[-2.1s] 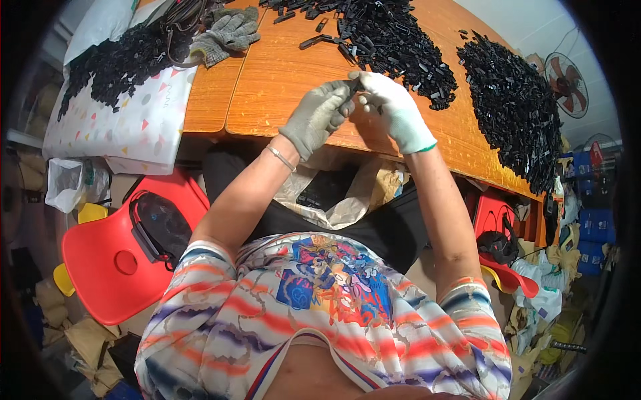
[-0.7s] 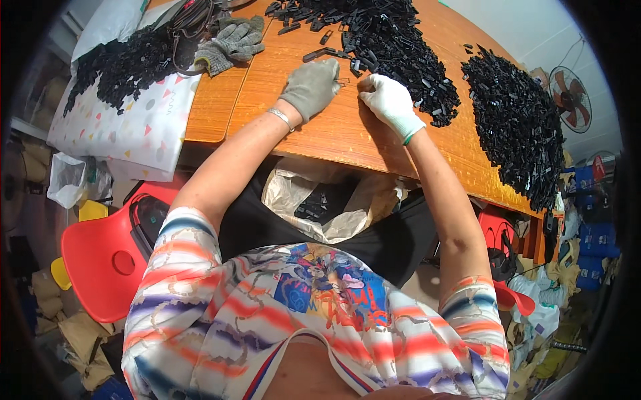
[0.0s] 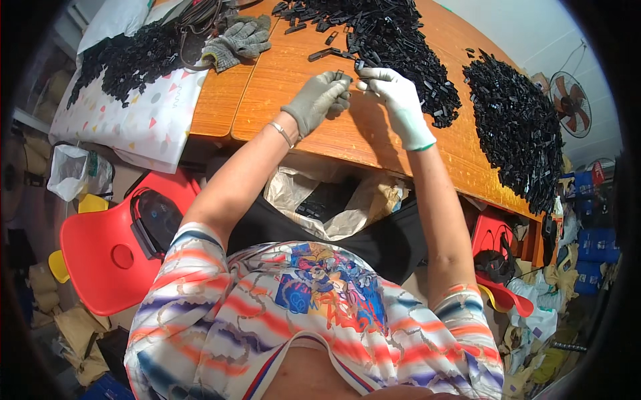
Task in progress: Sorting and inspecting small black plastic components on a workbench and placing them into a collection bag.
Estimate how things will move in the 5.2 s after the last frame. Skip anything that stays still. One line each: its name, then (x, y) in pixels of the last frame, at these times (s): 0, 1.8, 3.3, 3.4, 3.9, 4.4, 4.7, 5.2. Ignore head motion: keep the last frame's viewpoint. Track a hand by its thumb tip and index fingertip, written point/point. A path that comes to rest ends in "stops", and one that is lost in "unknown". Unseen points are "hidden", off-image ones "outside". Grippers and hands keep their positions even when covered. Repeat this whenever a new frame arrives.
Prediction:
long black plastic clip piece: (339, 76) (346, 84) (353, 95) (354, 98) hidden hidden hidden hidden
small black plastic clip part: hidden (354, 82) (369, 83) (370, 92) hidden hidden hidden hidden
long black plastic clip piece: (319, 54) (319, 54) (319, 54) (319, 54) (319, 54) (324, 54) (326, 54) (342, 82)
left hand: (346, 79)/(346, 84) (342, 85)/(349, 87) (348, 88)/(354, 94) (347, 91)/(353, 95) (342, 143)/(347, 129) (322, 59)/(313, 49) (328, 59)/(318, 53) (340, 92)/(350, 84)
right hand: (373, 84)/(364, 72) (360, 83)/(358, 76) (380, 84)/(369, 89) (380, 88)/(369, 92) (366, 101)/(363, 108) (359, 74)/(363, 75) (365, 76)/(365, 76) (348, 75)/(346, 73)

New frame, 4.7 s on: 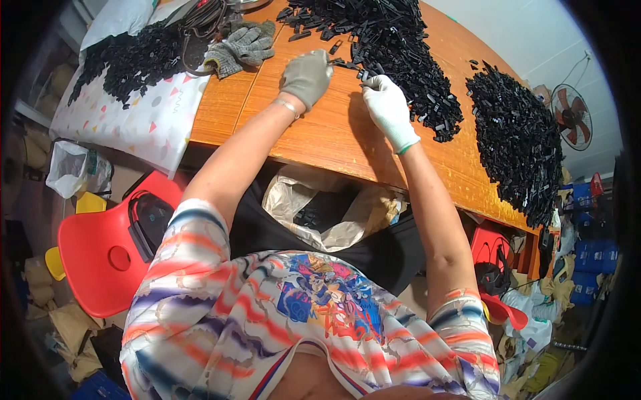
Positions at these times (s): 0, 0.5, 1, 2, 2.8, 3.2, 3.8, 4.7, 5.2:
long black plastic clip piece: (329, 63) (343, 93) (340, 97) (341, 102) (359, 125) (342, 111) hidden hidden hidden
long black plastic clip piece: hidden (343, 65) (343, 65) (343, 65) (343, 65) (343, 65) (343, 65) (340, 72) (324, 80)
left hand: (330, 68)/(320, 62) (342, 104)/(351, 95) (336, 103)/(347, 101) (337, 103)/(342, 108) (359, 113)/(367, 129) (338, 102)/(349, 113) (342, 148)/(350, 139) (332, 68)/(328, 66) (316, 72)/(314, 73)
right hand: (367, 87)/(368, 86) (351, 87)/(348, 84) (362, 88)/(360, 87) (342, 106)/(348, 99) (381, 113)/(384, 119) (358, 120)/(355, 103) (351, 142)/(350, 148) (367, 85)/(364, 80) (344, 97)/(341, 91)

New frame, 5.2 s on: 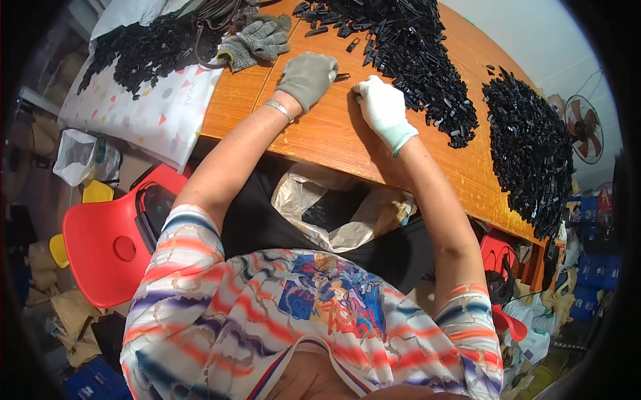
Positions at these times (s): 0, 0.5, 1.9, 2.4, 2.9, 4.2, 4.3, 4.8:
long black plastic clip piece: (340, 77) (347, 80) (351, 93) (352, 92) (353, 95) hidden hidden hidden
left hand: (332, 69)/(331, 69) (344, 86)/(335, 77) (347, 97)/(351, 99) (350, 96)/(355, 95) (347, 97)/(351, 101) (351, 141)/(361, 131) (336, 146)/(344, 131) (377, 54)/(383, 44)
right hand: (360, 96)/(357, 90) (369, 85)/(373, 88) (362, 92)/(361, 87) (366, 88)/(365, 83) (356, 98)/(360, 92) (360, 138)/(358, 148) (348, 163)/(348, 167) (359, 106)/(361, 104)

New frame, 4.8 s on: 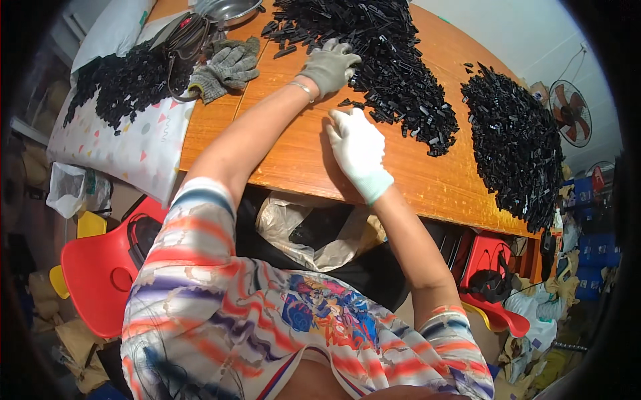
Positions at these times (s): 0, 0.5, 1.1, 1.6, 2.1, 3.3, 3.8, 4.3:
handful of black plastic pieces: (346, 62) (330, 79) (369, 52) (332, 72) (398, 54) (309, 81) (295, 72) (295, 72)
left hand: (349, 67)/(355, 55) (328, 80)/(333, 69) (375, 56)/(380, 38) (343, 62)/(344, 54) (382, 53)/(411, 47) (305, 70)/(321, 58) (307, 110)/(306, 102) (298, 123)/(301, 115)
right hand: (332, 126)/(334, 123) (337, 123)/(338, 122) (334, 128)/(337, 128) (334, 127)/(336, 127) (331, 128)/(332, 127) (335, 120)/(337, 120) (337, 123)/(337, 110) (345, 141)/(348, 122)

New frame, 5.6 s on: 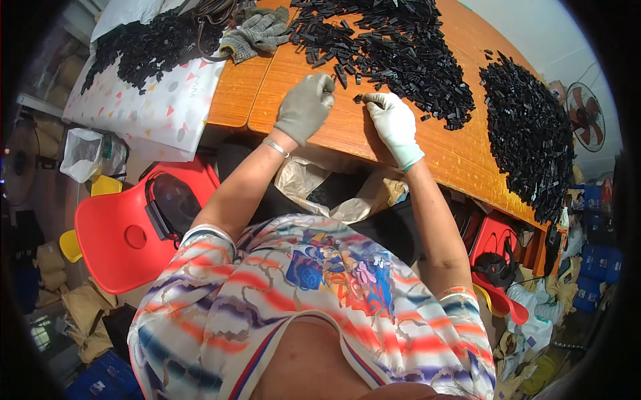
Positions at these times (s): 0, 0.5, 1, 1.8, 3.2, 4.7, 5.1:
long black plastic clip piece: (332, 85) (324, 83) (333, 90) (341, 86) (357, 97) hidden hidden
small black plastic clip part: (361, 98) (348, 96) (348, 79) (348, 80) (369, 92) hidden hidden
long black plastic clip piece: hidden hidden hidden hidden hidden (347, 86) (349, 70)
left hand: (330, 96)/(327, 87) (326, 92)/(329, 85) (325, 81)/(345, 80) (334, 89)/(340, 96) (350, 95)/(355, 101) (343, 87)/(336, 78) (351, 76)/(351, 77)
right hand: (367, 103)/(367, 98) (351, 97)/(352, 94) (357, 79)/(353, 81) (353, 84)/(352, 75) (375, 93)/(369, 96) (370, 80)/(368, 77) (379, 73)/(377, 73)

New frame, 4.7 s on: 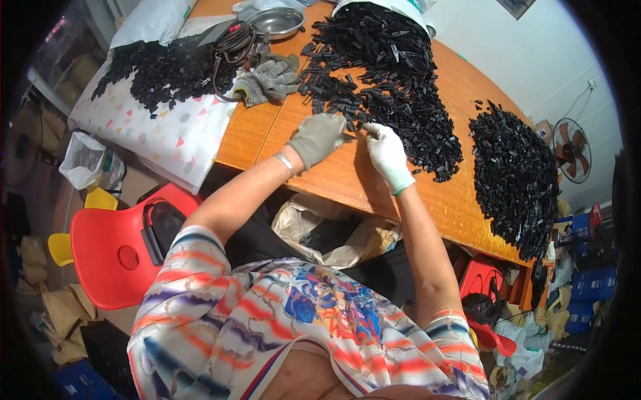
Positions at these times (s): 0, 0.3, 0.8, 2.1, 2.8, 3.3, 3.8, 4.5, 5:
long black plastic clip piece: (347, 137) (349, 122) (359, 126) (357, 130) (354, 148) (347, 187) hidden hidden hidden
left hand: (343, 138)/(336, 128) (351, 129)/(351, 129) (357, 132)/(360, 131) (352, 135)/(354, 139) (350, 136)/(357, 142) (341, 186)/(346, 180) (346, 118)/(350, 115) (342, 135)/(337, 127) (347, 139)/(353, 138)
right hand: (367, 132)/(365, 129) (377, 127)/(375, 127) (374, 126)/(372, 118) (357, 135)/(361, 129) (381, 134)/(370, 134) (353, 174)/(352, 181) (369, 127)/(366, 126) (365, 138)/(365, 135) (379, 131)/(371, 137)

